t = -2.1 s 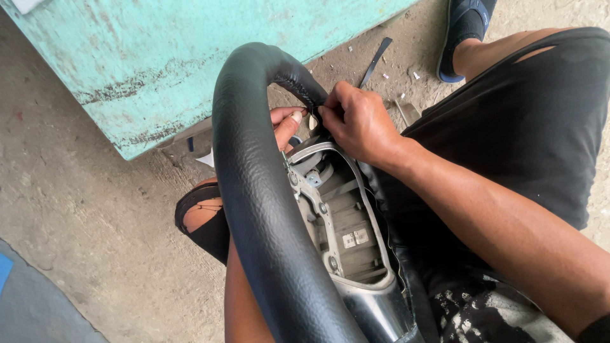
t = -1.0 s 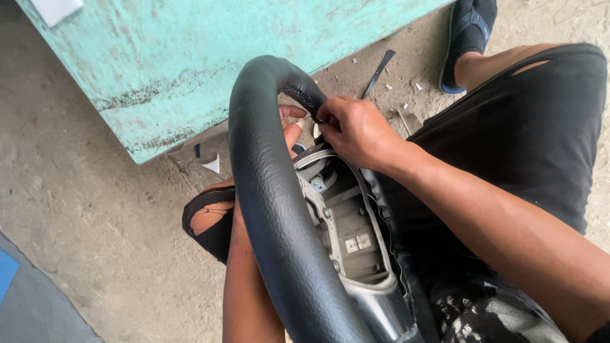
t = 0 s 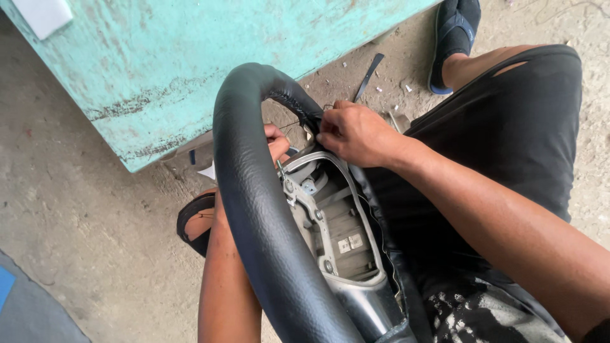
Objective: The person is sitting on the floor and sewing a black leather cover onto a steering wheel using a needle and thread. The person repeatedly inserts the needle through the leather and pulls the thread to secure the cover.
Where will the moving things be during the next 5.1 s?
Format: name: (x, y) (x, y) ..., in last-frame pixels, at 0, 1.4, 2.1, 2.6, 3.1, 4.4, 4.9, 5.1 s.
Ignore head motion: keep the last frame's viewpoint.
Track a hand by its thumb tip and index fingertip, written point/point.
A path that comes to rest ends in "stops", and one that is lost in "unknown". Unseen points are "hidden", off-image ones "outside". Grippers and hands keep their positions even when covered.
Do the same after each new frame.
curved metal needle: hidden hidden hidden hidden (303, 137) (347, 128) (400, 113) (480, 97)
black sewing thread: (294, 127) (283, 133) (299, 131) (293, 122) (279, 122) (313, 116) (354, 163) (369, 153)
left hand: (283, 140)/(283, 143) (239, 329)/(239, 325) (276, 139)/(278, 133) (259, 135)/(270, 136) (109, 159)/(128, 165) (262, 115)/(270, 115) (249, 133)/(263, 120) (242, 131)/(255, 121)
right hand: (322, 139)/(328, 133) (375, 57)/(381, 57) (368, 64)/(375, 64) (368, 63)/(373, 64) (312, 134)/(305, 125) (360, 123)/(357, 116) (408, 123)/(402, 105) (499, 120)/(484, 96)

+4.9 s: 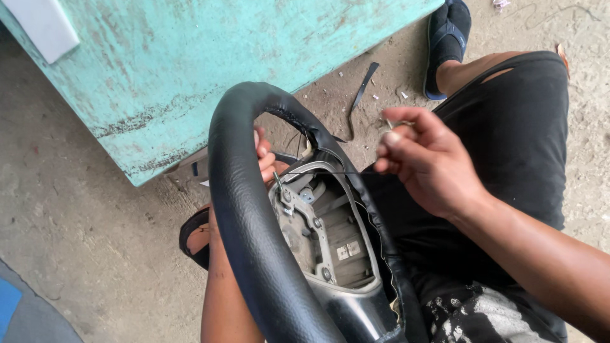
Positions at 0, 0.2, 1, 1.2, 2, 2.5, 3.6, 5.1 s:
curved metal needle: (389, 124) (461, 108) (448, 109) (431, 94) (340, 138) (334, 136) hidden hidden
black sewing thread: (348, 172) (360, 163) (364, 156) (368, 137) (322, 144) (318, 145) (298, 140) (298, 140)
left hand: (246, 146)/(260, 134) (240, 145)/(252, 135) (299, 139)/(305, 145) (299, 141)/(304, 145) (297, 145)/(298, 149) stops
right hand: (398, 133)/(391, 116) (480, 129)/(465, 107) (464, 114)/(450, 99) (440, 101)/(430, 83) (344, 125)/(343, 120) (336, 126)/(337, 120) (341, 155)/(329, 147) (339, 157)/(329, 147)

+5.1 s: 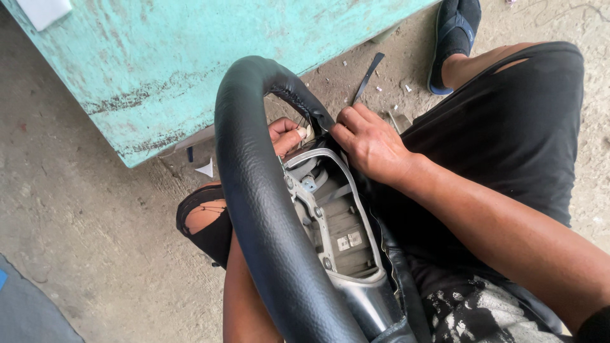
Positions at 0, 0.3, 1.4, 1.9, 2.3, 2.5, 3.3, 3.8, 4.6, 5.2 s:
right hand: (345, 144)/(335, 133) (346, 140)/(336, 131) (345, 146)/(337, 136) (344, 144)/(339, 135) (340, 137)/(338, 130) (337, 136)/(338, 128) (331, 131)/(331, 131) stops

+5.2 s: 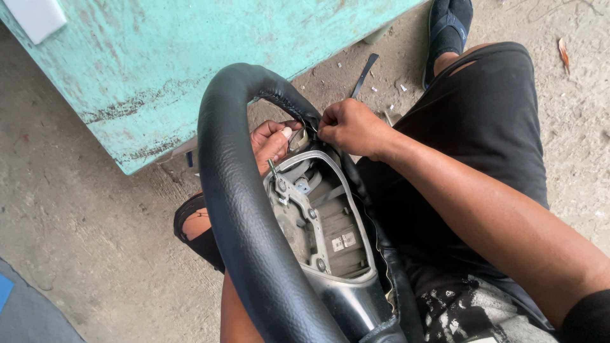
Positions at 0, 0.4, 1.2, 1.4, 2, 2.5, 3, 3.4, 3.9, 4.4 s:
curved metal needle: (315, 129) (315, 129) (313, 126) (313, 129) (319, 130) (319, 128) (317, 125) (318, 125) (312, 117) (314, 111)
right hand: (323, 134)/(323, 136) (323, 134)/(324, 134) (318, 130)/(322, 130) (317, 126)/(315, 132) (328, 127)/(322, 123) (328, 128)/(329, 115) (325, 127)/(329, 112) (324, 125)/(329, 110) (315, 116)/(317, 106) (308, 120)/(311, 105)

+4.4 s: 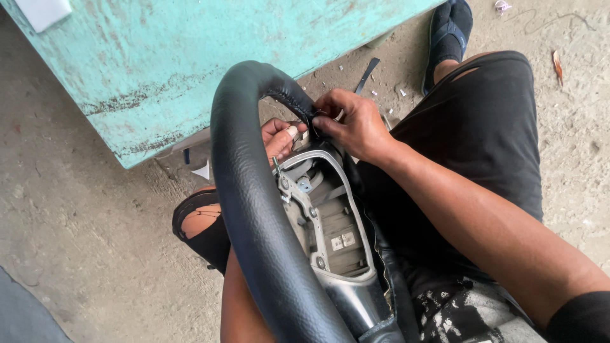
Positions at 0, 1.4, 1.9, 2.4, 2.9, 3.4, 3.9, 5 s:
curved metal needle: (318, 111) hidden hidden hidden (487, 132) stops
black sewing thread: (301, 135) (399, 122) (316, 121) (314, 116) (320, 118) (317, 118) (324, 116) (440, 137)
left hand: (292, 131)/(292, 133) (295, 129)/(296, 129) (283, 126)/(291, 132) (284, 126)/(290, 135) (261, 98)/(265, 110) (269, 98)/(269, 120) (264, 102)/(267, 119) (310, 111)/(300, 99)
right hand: (314, 119)/(318, 105) (439, 138)/(452, 99) (329, 124)/(339, 135) (341, 99)/(347, 112) (352, 62)/(356, 88) (344, 56)/(352, 79) (350, 52)/(351, 74) (308, 115)/(325, 121)

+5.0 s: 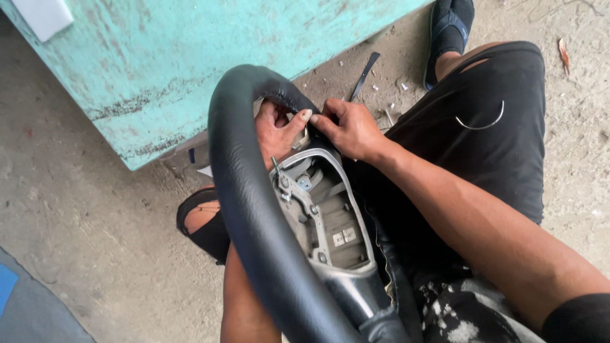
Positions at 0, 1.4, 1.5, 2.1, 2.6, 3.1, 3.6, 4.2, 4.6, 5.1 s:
curved metal needle: (487, 127) hidden hidden hidden hidden hidden (545, 123) (589, 150) (496, 143) (324, 119)
black sewing thread: (434, 133) (432, 170) (428, 169) (426, 164) (437, 166) (409, 154) (445, 136) (447, 166) (393, 139) (314, 119)
left hand: (306, 111)/(296, 99) (207, 267)/(202, 262) (193, 249)/(192, 240) (181, 125)/(240, 114) (298, 129)/(320, 127) (326, 118)/(341, 119) (292, 120)/(303, 124) (284, 128)/(284, 127) (294, 129)/(295, 126) (292, 128)/(296, 128)
right hand: (304, 116)/(321, 121) (547, 227)/(536, 214) (535, 218)/(526, 209) (542, 189)/(542, 179) outside (506, 224)/(507, 208) (559, 151)/(556, 143) outside (532, 186)/(521, 158) (325, 116)/(329, 109)

